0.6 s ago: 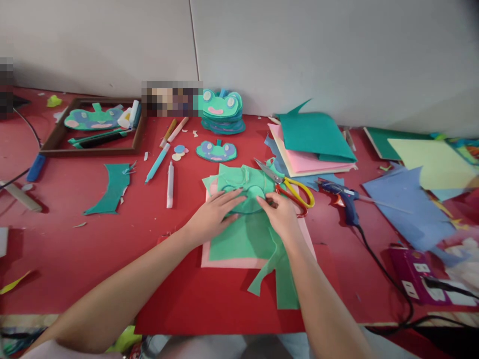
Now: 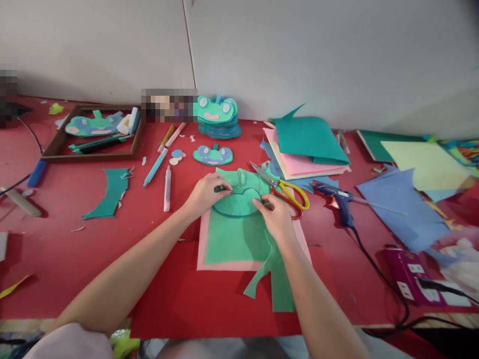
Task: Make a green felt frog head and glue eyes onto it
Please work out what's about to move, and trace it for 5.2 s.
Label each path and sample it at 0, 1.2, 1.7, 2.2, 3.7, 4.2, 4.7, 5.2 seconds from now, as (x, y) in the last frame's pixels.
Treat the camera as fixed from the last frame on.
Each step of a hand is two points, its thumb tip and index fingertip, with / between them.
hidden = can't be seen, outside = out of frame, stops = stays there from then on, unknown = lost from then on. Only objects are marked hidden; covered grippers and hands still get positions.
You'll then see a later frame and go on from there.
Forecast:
left hand: (230, 192)/(231, 191) (185, 169)/(168, 154) (231, 191)/(228, 188) (229, 192)/(228, 190) (234, 201)/(229, 205) (237, 204)/(233, 202) (236, 205)/(233, 202) (234, 200)/(233, 199)
right hand: (254, 199)/(257, 203) (258, 195)/(261, 199) (258, 194)/(262, 197) (252, 197)/(264, 210) (242, 202)/(241, 198) (243, 202)/(246, 205) (243, 204)/(242, 197) (247, 201)/(246, 202)

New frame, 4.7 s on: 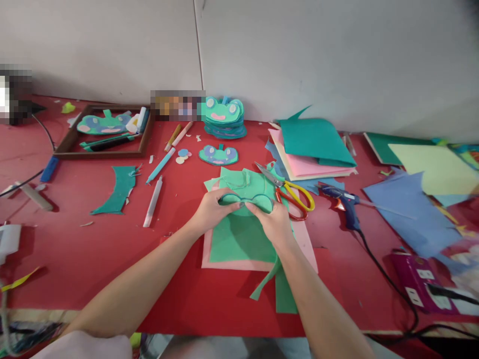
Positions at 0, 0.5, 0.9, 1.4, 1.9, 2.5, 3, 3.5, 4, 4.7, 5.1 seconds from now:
green felt frog head cutout: (244, 204) (245, 203) (246, 202) (246, 204) (246, 207) (247, 203) (250, 195) (246, 194) stops
left hand: (242, 204)/(239, 200) (241, 199)/(239, 198) (236, 194)/(226, 205) (233, 193)/(221, 205) (237, 195)/(227, 206) (236, 193)/(219, 206) (242, 196)/(240, 212) (245, 201)/(242, 208) (243, 201)/(241, 209) stops
right hand: (249, 203)/(248, 196) (253, 200)/(252, 201) (262, 196)/(267, 210) (264, 195)/(270, 210) (265, 195)/(268, 209) (268, 194)/(277, 212) (271, 195)/(266, 205) (256, 197)/(251, 205) (248, 200)/(246, 193) (248, 192)/(246, 187) (247, 193)/(247, 188)

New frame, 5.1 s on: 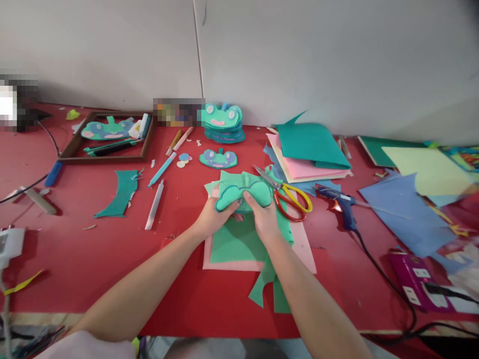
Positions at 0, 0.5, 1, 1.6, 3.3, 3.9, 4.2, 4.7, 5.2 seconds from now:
left hand: (242, 202)/(241, 213) (240, 200)/(240, 211) (237, 196)/(237, 207) (238, 196)/(238, 207) (244, 210)/(241, 213) (241, 205)/(241, 201) (244, 207)/(243, 205) (244, 207)/(240, 212) (243, 207)/(242, 208)
right hand: (247, 195)/(246, 190) (246, 194)/(243, 193) (239, 198)/(240, 212) (239, 198)/(239, 216) (243, 196)/(242, 191) (244, 197)/(243, 189) stops

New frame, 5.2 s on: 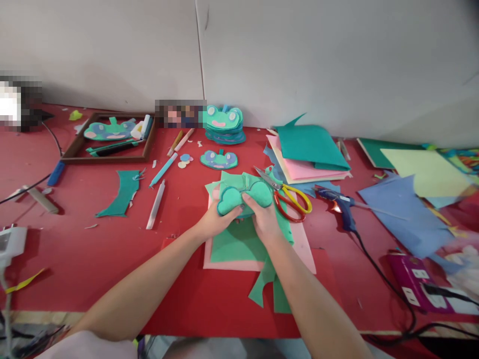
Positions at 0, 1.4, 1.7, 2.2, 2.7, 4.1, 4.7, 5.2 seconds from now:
green felt frog head cutout: (245, 197) (246, 196) (247, 194) (249, 194) (250, 194) (248, 187) stops
left hand: (243, 207)/(242, 208) (246, 208)/(242, 217) (241, 205)/(237, 209) (241, 204)/(241, 201) (242, 204)/(241, 203) (234, 198)/(233, 198) (234, 197)/(230, 197) (231, 192)/(225, 199)
right hand: (245, 196)/(246, 188) (247, 195)/(245, 191) (249, 193)/(250, 183) (250, 192)/(253, 183) (252, 192)/(255, 183) (241, 196)/(241, 204) (240, 198)/(242, 204) (243, 197)/(245, 207)

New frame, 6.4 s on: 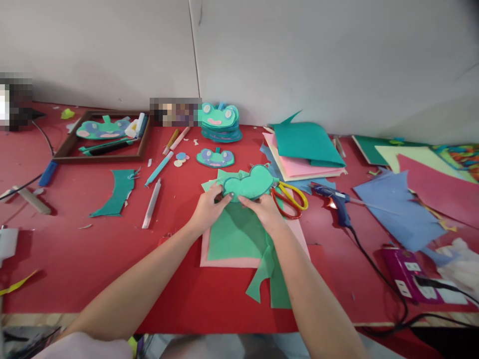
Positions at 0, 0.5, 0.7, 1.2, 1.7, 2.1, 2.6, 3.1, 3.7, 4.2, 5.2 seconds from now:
green felt frog head cutout: (249, 183) (249, 184) (249, 184) (246, 181) (245, 180) (245, 181) (245, 181) (246, 182) (245, 182) (246, 192) (244, 198)
left hand: (232, 195)/(226, 200) (231, 195)/(223, 201) (232, 195)/(225, 201) (229, 191)/(225, 196) (230, 192)/(225, 197) (228, 191)/(219, 198) (228, 191)/(218, 198) (229, 192)/(222, 198) (234, 196)/(229, 208) (239, 201)/(233, 218) (234, 197)/(228, 204)
right hand: (241, 198)/(240, 195) (240, 199)/(241, 193) (240, 198)/(241, 194) (234, 195)/(237, 198) (236, 194)/(237, 201) (234, 195)/(237, 205) (235, 195)/(238, 204) (236, 195)/(238, 203) (239, 193)/(237, 198) (247, 189)/(241, 191) (257, 187)/(255, 182)

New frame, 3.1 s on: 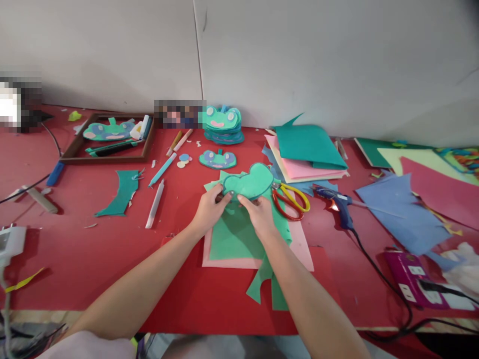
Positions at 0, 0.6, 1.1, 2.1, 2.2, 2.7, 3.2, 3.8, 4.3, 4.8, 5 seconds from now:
green felt frog head cutout: (249, 183) (248, 183) (249, 193) (246, 199) (247, 200) (244, 203) (244, 201) (242, 206) (242, 208) (240, 202) (240, 202)
left hand: (231, 193)/(224, 199) (236, 197)/(231, 209) (241, 202)/(235, 219) (236, 198)/(230, 205) (237, 199)/(231, 205) (233, 194)/(217, 207) (238, 198)/(237, 199) (238, 200)/(237, 205) (238, 200)/(240, 207) (238, 198)/(235, 199) (237, 200)/(235, 200)
right hand: (238, 196)/(241, 204) (241, 194)/(239, 199) (249, 190)/(243, 192) (259, 188)/(257, 183) (262, 188)/(257, 183) (263, 187)/(260, 184) (253, 189)/(251, 185) (250, 190)/(246, 187) (251, 190)/(244, 190) (251, 190)/(246, 196) (244, 194)/(238, 189)

